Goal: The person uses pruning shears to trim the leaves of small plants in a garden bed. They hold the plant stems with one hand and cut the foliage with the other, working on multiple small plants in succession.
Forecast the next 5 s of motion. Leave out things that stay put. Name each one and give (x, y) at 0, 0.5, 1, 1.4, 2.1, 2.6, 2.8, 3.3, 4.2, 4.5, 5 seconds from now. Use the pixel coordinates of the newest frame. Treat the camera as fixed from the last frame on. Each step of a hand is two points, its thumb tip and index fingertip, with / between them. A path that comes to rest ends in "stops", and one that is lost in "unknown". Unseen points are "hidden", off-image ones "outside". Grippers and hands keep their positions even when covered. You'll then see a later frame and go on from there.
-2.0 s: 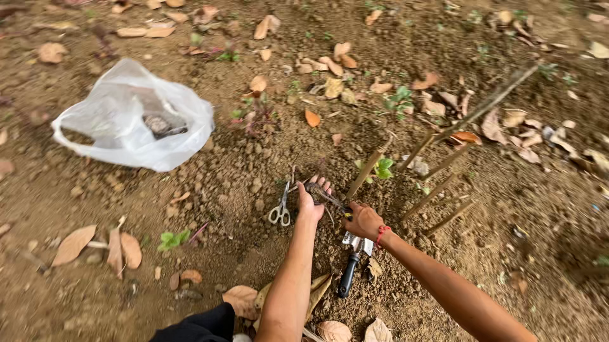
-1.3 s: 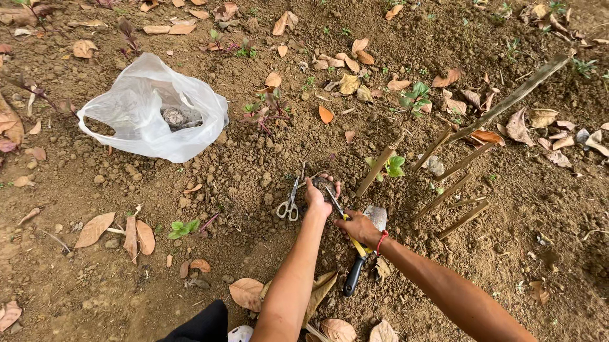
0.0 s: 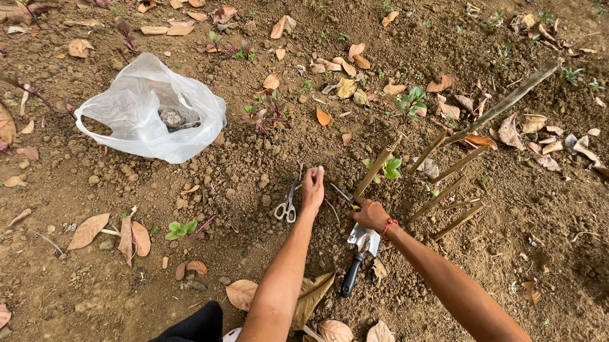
yellow-handled pruning shears: (354, 205) (369, 204) (368, 208) (350, 204) (340, 202) (337, 204) (340, 204) (339, 203) (344, 206) stops
dark soil root ball with stem: (316, 185) (328, 190) (322, 189) (326, 191) (317, 199) stops
left hand: (321, 170)/(323, 176) (338, 188)/(342, 180) (343, 190)/(342, 176) (335, 190)/(327, 176) (321, 185)/(317, 179) (318, 184)/(315, 181) (318, 185)/(316, 181) (319, 184)/(314, 181) (320, 191)/(315, 184) stops
right hand: (350, 212)/(355, 202) (357, 208)/(365, 213) (363, 219)/(364, 223) (347, 213)/(351, 197) (336, 206)/(344, 194) (331, 212)/(339, 207) (335, 207)/(342, 194) (335, 210)/(343, 196) (338, 211)/(345, 201) (342, 210)/(349, 197) (341, 210)/(346, 203)

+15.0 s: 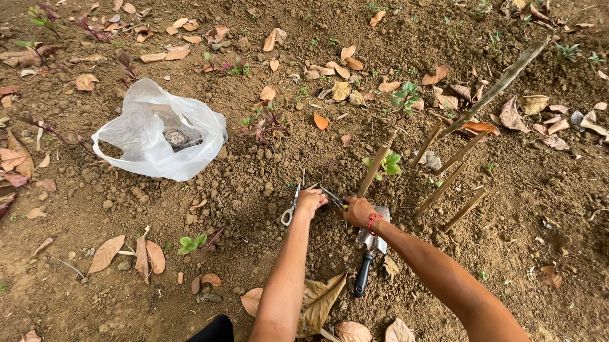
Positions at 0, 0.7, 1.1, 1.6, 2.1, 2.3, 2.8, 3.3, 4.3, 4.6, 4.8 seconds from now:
right hand: (342, 210)/(346, 203) (339, 211)/(345, 201) (337, 213)/(346, 203) (339, 211)/(346, 209) (339, 212)/(345, 202) (341, 209)/(347, 200) (336, 213)/(345, 205) (337, 210)/(346, 200) (339, 209)/(346, 201) (344, 205)/(346, 212) (343, 210)/(344, 217)

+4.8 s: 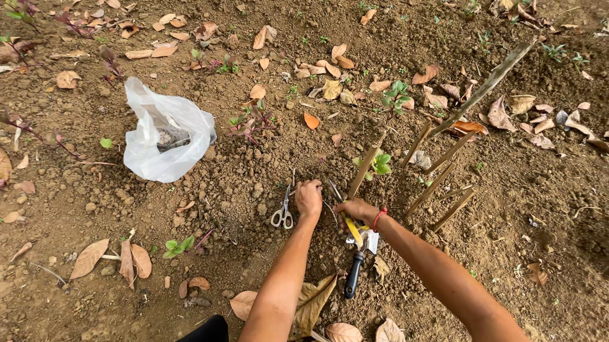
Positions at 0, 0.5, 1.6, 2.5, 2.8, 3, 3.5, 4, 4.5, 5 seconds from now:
left hand: (320, 189)/(319, 183) (319, 188)/(317, 187) (320, 201)/(305, 190) (311, 190)/(311, 185) (316, 194)/(308, 185) (316, 194)/(310, 185) (313, 195)/(312, 184) (314, 197)/(311, 187) (310, 197)/(310, 187) (313, 191)/(307, 184)
right hand: (337, 209)/(338, 216) (331, 210)/(339, 202) (345, 219)/(345, 221) (331, 215)/(338, 204) (327, 207)/(334, 206) (329, 208)/(337, 200) (328, 209)/(334, 203) (330, 213)/(336, 209) (334, 215)/(337, 209) (327, 214)/(337, 203)

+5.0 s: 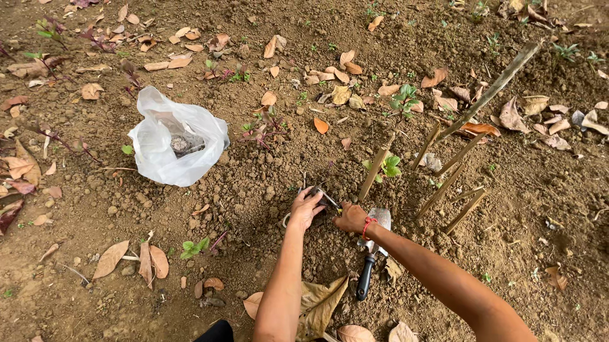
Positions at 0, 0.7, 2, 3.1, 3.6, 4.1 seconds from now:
yellow-handled pruning shears: (341, 210) (348, 212) (353, 210) (348, 211) (344, 212) (350, 213)
right hand: (335, 216)/(345, 206) (344, 216)/(351, 204) (348, 214)/(352, 202) (347, 213)/(346, 210) (342, 217)/(346, 213) (343, 219)/(345, 207)

